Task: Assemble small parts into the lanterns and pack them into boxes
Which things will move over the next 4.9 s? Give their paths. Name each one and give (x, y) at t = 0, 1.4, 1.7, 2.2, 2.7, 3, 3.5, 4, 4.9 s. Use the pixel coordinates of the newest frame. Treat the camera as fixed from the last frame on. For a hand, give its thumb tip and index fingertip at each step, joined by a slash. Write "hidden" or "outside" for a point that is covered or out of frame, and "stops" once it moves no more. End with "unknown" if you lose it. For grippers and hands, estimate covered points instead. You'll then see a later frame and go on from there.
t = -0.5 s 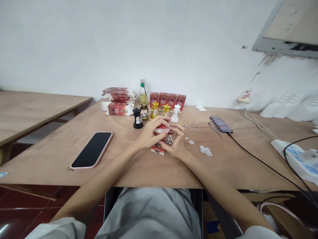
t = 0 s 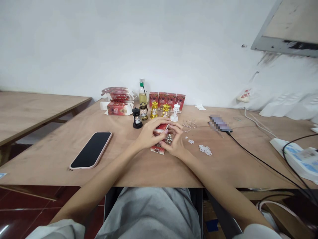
red printed lantern box: (160, 139) (181, 110) (192, 103) (188, 103) stops
black mini lantern: (137, 119) (137, 119) (137, 119) (137, 119) (137, 121) (135, 119) (149, 128) (152, 131) (154, 133)
left hand: (166, 131)/(171, 125) (158, 137)/(159, 133) (158, 140)/(160, 134) (158, 140)/(160, 134) (158, 140)/(160, 134) (158, 140)/(159, 132) (157, 130)/(153, 124) (158, 134)/(154, 127) (159, 136)/(156, 129)
right hand: (159, 141)/(170, 127) (178, 119)/(194, 105) (189, 106)/(198, 98) (188, 103)/(195, 94) (137, 116)/(131, 118) (138, 112)/(137, 115) (156, 136)/(155, 125) (166, 132)/(169, 132) (168, 125)/(170, 128)

